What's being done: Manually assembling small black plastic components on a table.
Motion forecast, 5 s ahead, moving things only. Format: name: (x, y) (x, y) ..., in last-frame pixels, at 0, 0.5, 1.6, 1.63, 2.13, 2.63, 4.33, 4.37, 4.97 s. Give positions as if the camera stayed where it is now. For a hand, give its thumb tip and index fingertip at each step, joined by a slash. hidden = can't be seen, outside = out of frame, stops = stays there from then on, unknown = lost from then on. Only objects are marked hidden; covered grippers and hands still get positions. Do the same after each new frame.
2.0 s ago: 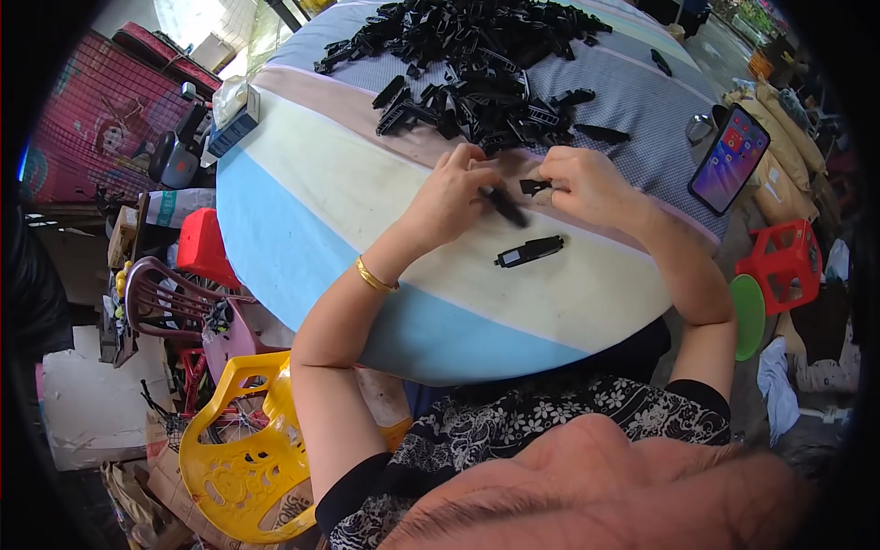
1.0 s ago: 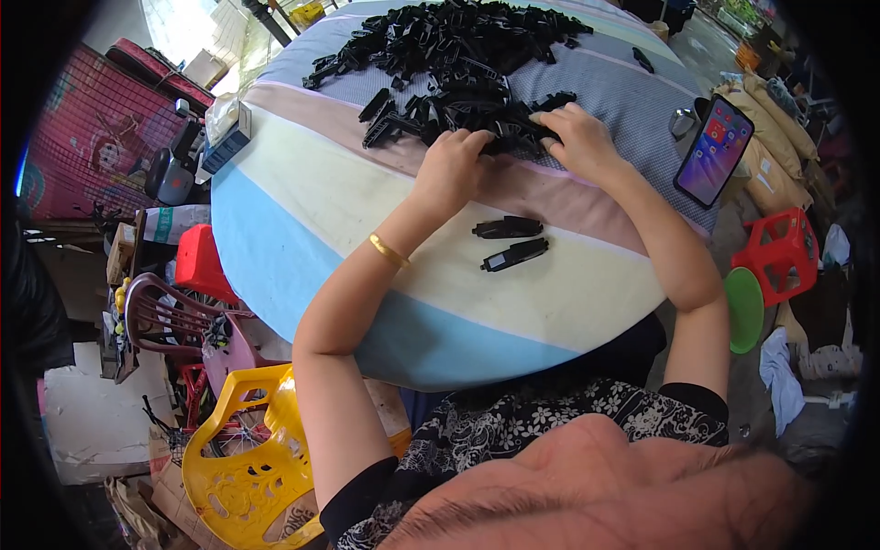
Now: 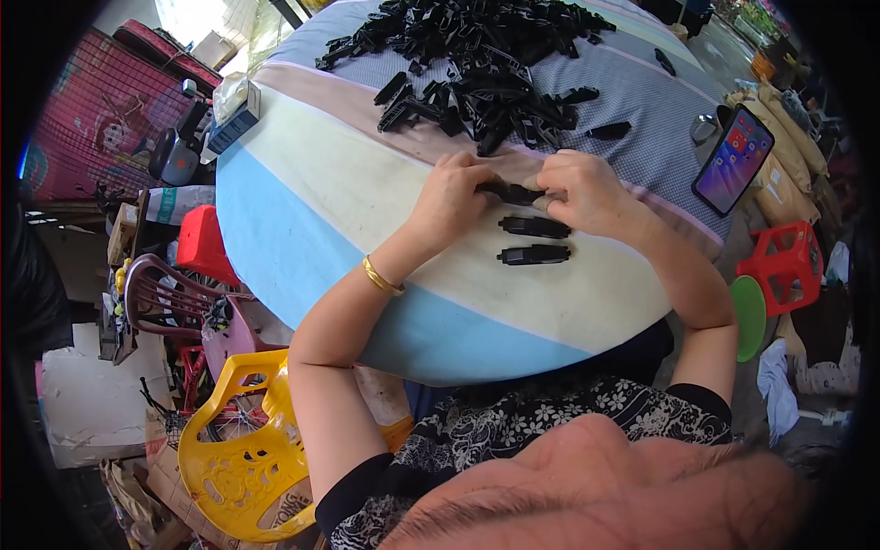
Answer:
black plastic component: (503, 191) (508, 200) (523, 283) stops
black plastic component: hidden hidden (515, 196) (515, 195) (506, 194) (533, 263) stops
black plastic component: hidden hidden hidden hidden hidden hidden (495, 215) (498, 213) (502, 236)
small black plastic clip: hidden hidden (527, 167) (526, 173) (536, 189) hidden hidden hidden hidden
left hand: (475, 190)/(492, 173) (496, 208)/(496, 193) (497, 207)/(497, 189) (497, 206)/(498, 187) (495, 204)/(491, 187) (487, 182)/(486, 169) (472, 218)/(474, 201) (472, 218)/(474, 202) (398, 118)/(394, 104)
right hand: (548, 200)/(538, 187) (540, 201)/(530, 195) (532, 175)/(521, 146) (530, 181)/(520, 155) (559, 187)/(544, 175) (532, 180)/(518, 171) (535, 208)/(522, 194) (539, 207)/(525, 194) (513, 158)/(505, 144)

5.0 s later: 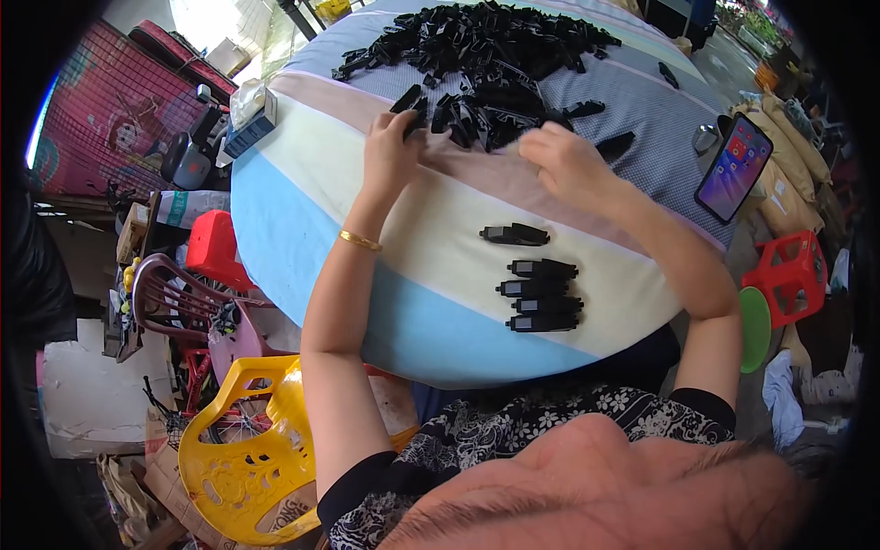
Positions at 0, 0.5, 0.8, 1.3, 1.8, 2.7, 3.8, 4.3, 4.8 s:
black plastic component: hidden (420, 144) (472, 173) (493, 203) (500, 204) (518, 236) stops
black plastic component: hidden hidden hidden hidden hidden hidden (524, 205) (525, 215) (522, 225)
small black plastic clip: hidden hidden (511, 144) (541, 192) (526, 198) hidden hidden hidden hidden
small black plastic clip: hidden hidden hidden hidden hidden hidden hidden (543, 186) (547, 208)
left hand: (416, 127)/(413, 113) (430, 156)/(422, 141) (483, 191)/(477, 161) (483, 201)/(509, 193) (485, 207)/(487, 192) (427, 104)/(423, 96) (504, 220)/(508, 193) (500, 214)/(493, 197) (502, 226)/(500, 211)
right hand: (526, 167)/(518, 155) (490, 135)/(485, 128) (520, 148)/(505, 141) (554, 193)/(544, 183) (550, 196)/(537, 189) (443, 155)/(443, 140) (537, 176)/(527, 167) (557, 192)/(548, 180) (557, 210)/(557, 198)

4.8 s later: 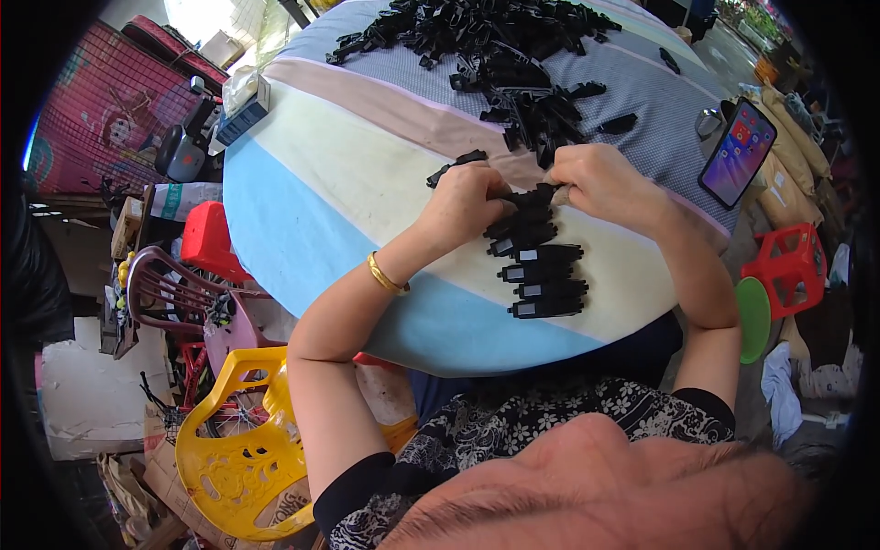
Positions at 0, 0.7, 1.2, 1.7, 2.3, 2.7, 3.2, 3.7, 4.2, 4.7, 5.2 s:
black plastic component: (520, 223) (520, 223) (520, 223) (520, 223) (520, 223) (528, 313) (521, 327) stops
black plastic component: (523, 199) (558, 320) stops
black plastic component: (457, 166) (499, 177) (488, 179) (513, 188) (520, 199) (567, 289) (568, 304) stops
black plastic component: hidden hidden hidden hidden hidden hidden (536, 196) (513, 190) (516, 187) (537, 223) (537, 223)
black plastic component: hidden hidden hidden hidden hidden hidden hidden (511, 138) (511, 138) (506, 138) (521, 157)
small black plastic clip: hidden hidden hidden hidden hidden hidden hidden (530, 155) (540, 176) hidden hidden
left hand: (499, 208)/(497, 193) (484, 189)/(484, 172) (465, 177)/(482, 155) (495, 196)/(494, 184) (511, 211)/(508, 198) (541, 296)/(550, 276) (530, 221)/(546, 184) (503, 203)/(503, 180) (504, 201)/(499, 182) (521, 199)/(514, 165) (502, 186)/(516, 171)
right hand: (555, 191)/(555, 179) (548, 165)/(537, 147) (540, 178)/(529, 167) (558, 180)/(544, 169) (551, 192)/(541, 185) (551, 155)/(552, 121) (562, 116)/(533, 97) (544, 167)/(532, 149) (557, 184)/(552, 175) (530, 149)/(519, 143) (517, 106)/(508, 94)

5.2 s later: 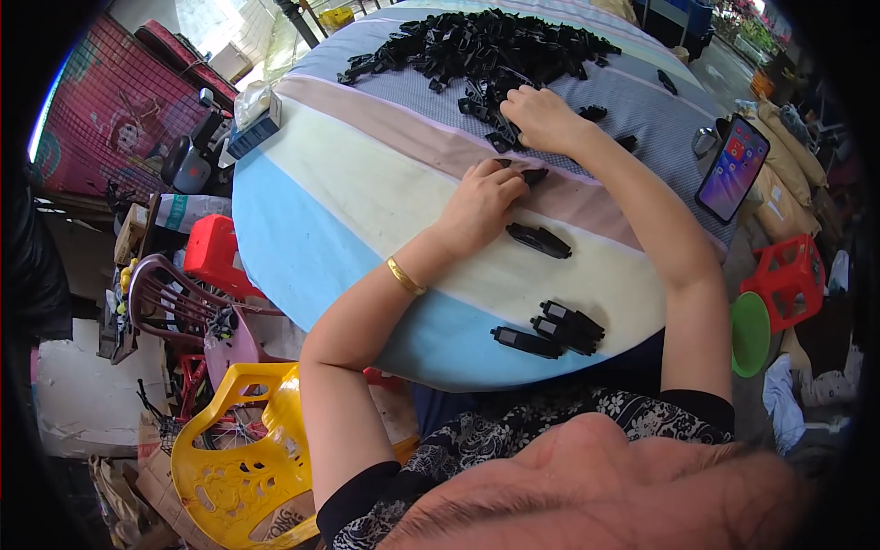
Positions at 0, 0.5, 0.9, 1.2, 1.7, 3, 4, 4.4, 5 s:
black plastic component: (527, 179) (518, 195) (500, 199) (510, 201) (537, 225) (544, 241) stops
black plastic component: hidden hidden hidden hidden hidden (523, 192) (520, 205) (524, 207) (542, 243)
small black plastic clip: hidden hidden hidden hidden hidden (557, 167) (546, 191) hidden hidden
left hand: (508, 207)/(522, 192) (506, 214)/(509, 179) (479, 200)/(489, 179) (494, 209)/(497, 196) (516, 236)/(507, 220) (494, 204)/(504, 183) (496, 211)/(495, 197) (510, 219)/(505, 206) (555, 159)/(548, 127)
right hand: (523, 130)/(514, 118) (551, 191)/(546, 184) (548, 204)/(545, 187) (553, 195)/(547, 187) (520, 181)/(497, 164) (551, 180)/(544, 169) (556, 201)/(552, 188) (543, 209)/(532, 201) (545, 108)/(538, 90)

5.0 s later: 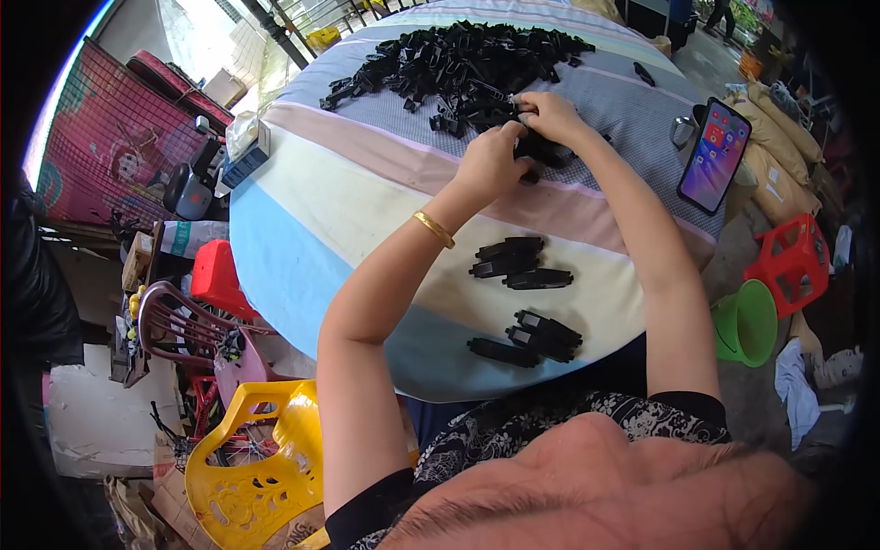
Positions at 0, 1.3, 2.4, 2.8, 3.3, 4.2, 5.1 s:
black plastic component: (527, 162) (468, 212) (499, 243) (499, 243) (499, 243) hidden hidden
black plastic component: hidden hidden (506, 183) (478, 203) (474, 218) (522, 237) hidden
left hand: (530, 166)/(520, 134) (478, 217)/(476, 202) (480, 201)/(488, 182) (469, 215)/(467, 184) (452, 210)/(464, 188) (496, 241)/(496, 230) (549, 415)/(567, 404)
right hand: (520, 115)/(513, 97) (526, 196)/(513, 187) (541, 142)/(525, 129) (505, 171)/(490, 154) (520, 196)/(507, 185) (519, 221)/(506, 222) (556, 438)/(558, 382)

